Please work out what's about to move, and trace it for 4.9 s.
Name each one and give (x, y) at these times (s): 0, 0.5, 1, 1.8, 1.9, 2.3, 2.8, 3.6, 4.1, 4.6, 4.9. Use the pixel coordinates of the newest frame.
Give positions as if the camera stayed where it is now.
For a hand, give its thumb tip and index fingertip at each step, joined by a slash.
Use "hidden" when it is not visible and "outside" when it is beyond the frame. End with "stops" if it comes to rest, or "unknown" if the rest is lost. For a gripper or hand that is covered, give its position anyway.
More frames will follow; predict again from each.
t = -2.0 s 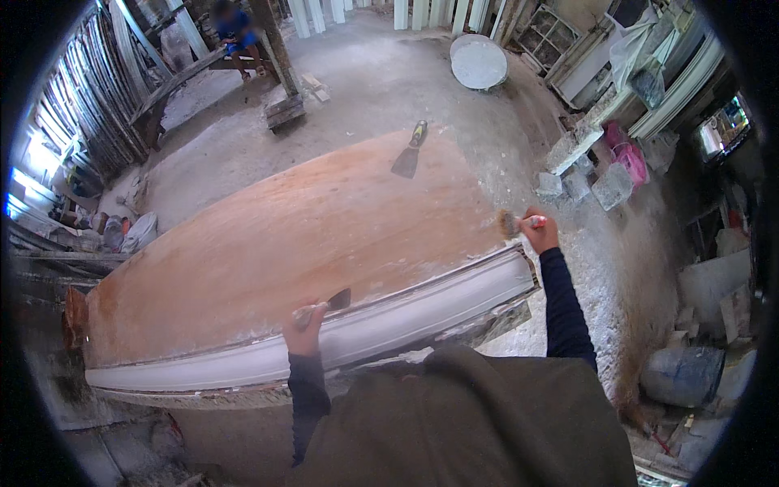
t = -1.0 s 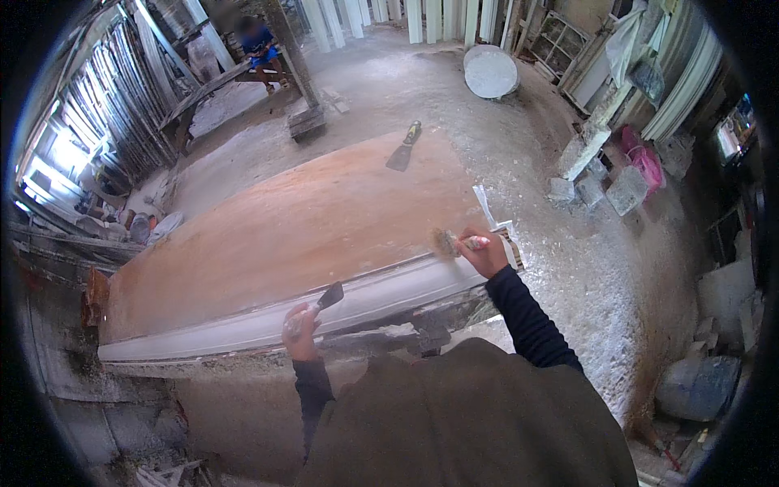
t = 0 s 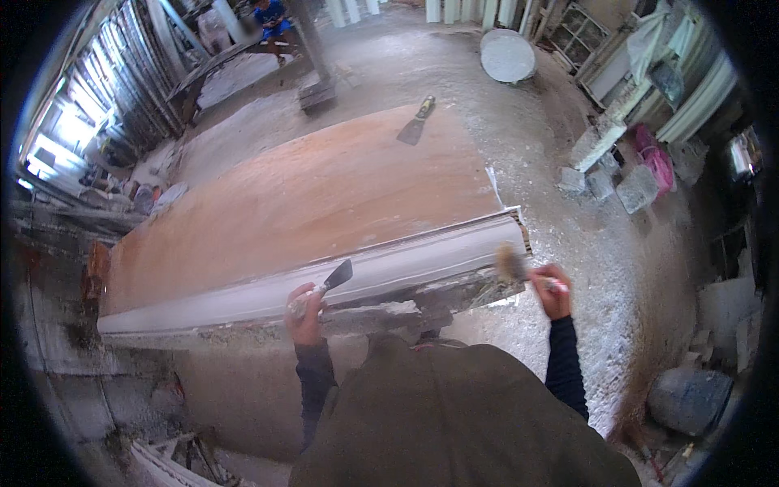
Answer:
paintbrush with red-tipped handle: (526, 272) (450, 283) (311, 223) (375, 164) (397, 162) (451, 126) (411, 130) stops
putty knife with plaster-covered handle: (326, 285) (258, 311) (197, 287) (375, 162) (394, 159) (440, 129) (419, 139) stops
long white plaster cornice mold: (335, 284) (335, 284) (335, 284) (335, 284) (335, 284) (335, 284) (335, 284) (212, 310) (187, 313) (178, 315) (178, 319)
left hand: (315, 295)/(309, 286) (252, 322)/(248, 316) (186, 296)/(191, 289) (382, 188)/(385, 190) (398, 184)/(401, 184) (329, 221)/(341, 209) (204, 298)/(200, 289) (189, 297)/(186, 295) (166, 323)/(170, 331) (159, 332)/(168, 334) (163, 326)/(173, 332)
right hand: (536, 277)/(540, 277) (472, 283)/(478, 279) (343, 211)/(340, 215) (389, 178)/(399, 175) (403, 175)/(415, 171) (447, 142)/(456, 133) (348, 229)/(351, 222) (261, 277)/(278, 273) (290, 267)/(302, 266) (281, 273)/(289, 272) (285, 270)/(293, 271)

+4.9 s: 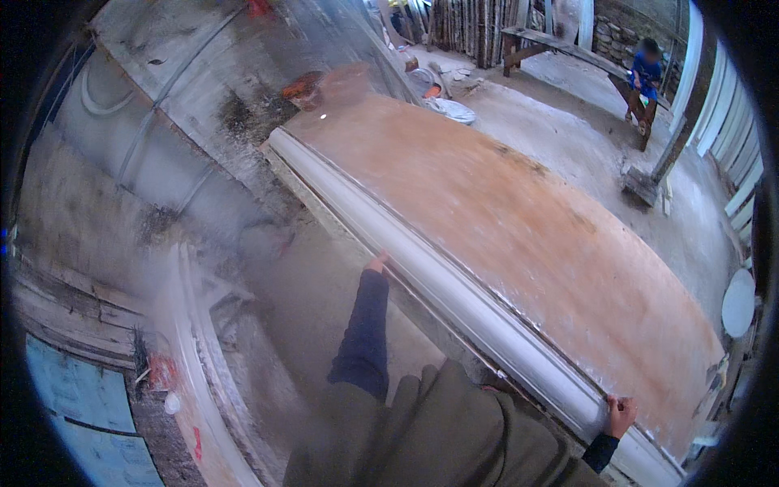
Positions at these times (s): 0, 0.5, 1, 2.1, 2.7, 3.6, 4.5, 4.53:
long white plaster cornice mold: (444, 286) (451, 270) (467, 244) (570, 322) (581, 316) (550, 274) stops
left hand: (393, 248)/(392, 260) (398, 248)/(397, 261) (426, 231)/(425, 240) (434, 204)/(434, 208) (437, 201)/(436, 206) (470, 241)/(463, 227) (540, 286)/(535, 285) (541, 288)/(536, 288)
right hand: (613, 402)/(617, 410) (626, 399)/(629, 409) (644, 394)/(645, 404) (637, 355)/(642, 367) (641, 343)/(646, 353) (584, 429)/(592, 423) (592, 460)/(597, 453) (596, 461)/(600, 454)

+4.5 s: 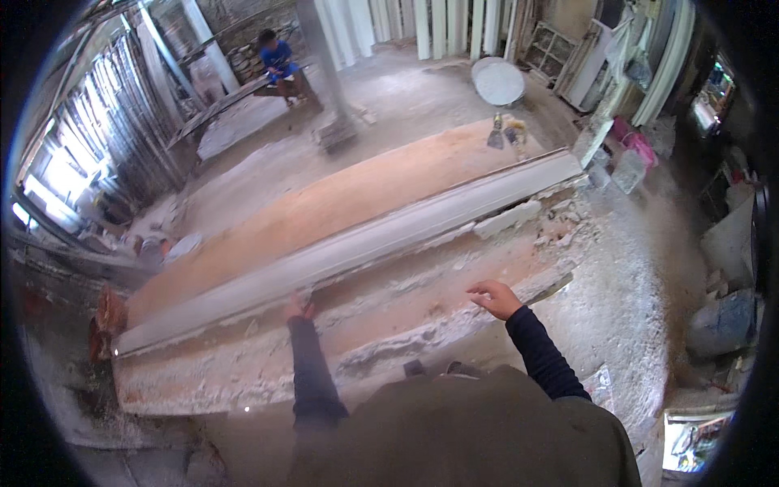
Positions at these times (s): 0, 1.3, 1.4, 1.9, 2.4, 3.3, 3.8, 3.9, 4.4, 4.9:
paintbrush with red-tipped handle: (519, 134) (519, 140) (525, 133) (408, 258) (333, 349) (284, 335) (217, 346) (236, 338) (233, 340) (213, 355)
putty knife with plaster-covered handle: (514, 141) (513, 145) (522, 135) (422, 245) (393, 261) (294, 296) (258, 311) (256, 310) (251, 317) (266, 320)
left hand: (294, 291)/(297, 293) (400, 260)/(387, 243) (400, 264)/(387, 249) (430, 262)/(441, 261) (343, 366)/(352, 369) (296, 355)/(292, 347) (225, 357)/(222, 352) (244, 355)/(242, 348) (235, 353)/(234, 347) (218, 373)/(215, 365)
right hand: (476, 297)/(473, 290) (519, 152)/(524, 145) (526, 145)/(532, 139) (438, 265)/(434, 245) (401, 269)/(402, 255) (304, 303)/(302, 291) (268, 321)/(267, 311) (266, 318)/(266, 308) (257, 324)/(256, 313) (270, 325)/(272, 317)

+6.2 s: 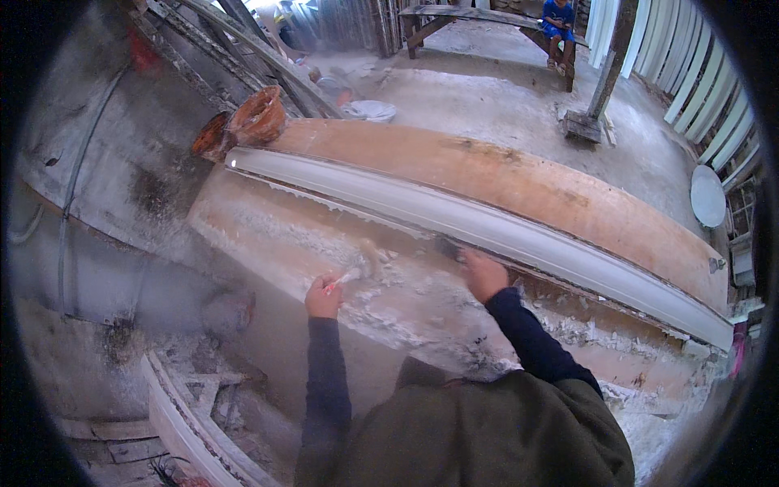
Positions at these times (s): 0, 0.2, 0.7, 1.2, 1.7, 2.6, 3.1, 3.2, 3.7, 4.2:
paintbrush with red-tipped handle: (354, 272) (344, 257) (308, 234) (297, 225) (301, 226) (304, 223) (258, 221) (261, 219) (258, 212) (341, 233)
putty knife with plaster-covered handle: (458, 253) (441, 251) (434, 258) (477, 269) (437, 259) (410, 237) (402, 238) (396, 246) (400, 235) (393, 221)
left hand: (340, 286)/(334, 277) (324, 269)/(315, 261) (290, 242)/(289, 235) (276, 230)/(276, 226) (281, 229)/(280, 225) (284, 225)/(280, 219) (236, 212)/(233, 215) (248, 212)/(244, 214) (249, 207)/(251, 209) (333, 243)/(334, 240)
right hand: (464, 268)/(465, 255) (448, 270)/(450, 252) (437, 273)/(439, 258) (470, 277)/(477, 269) (441, 267)/(446, 266) (411, 248)/(419, 243) (400, 246)/(409, 249) (396, 252)/(406, 256) (400, 244)/(411, 243) (393, 230)/(403, 227)

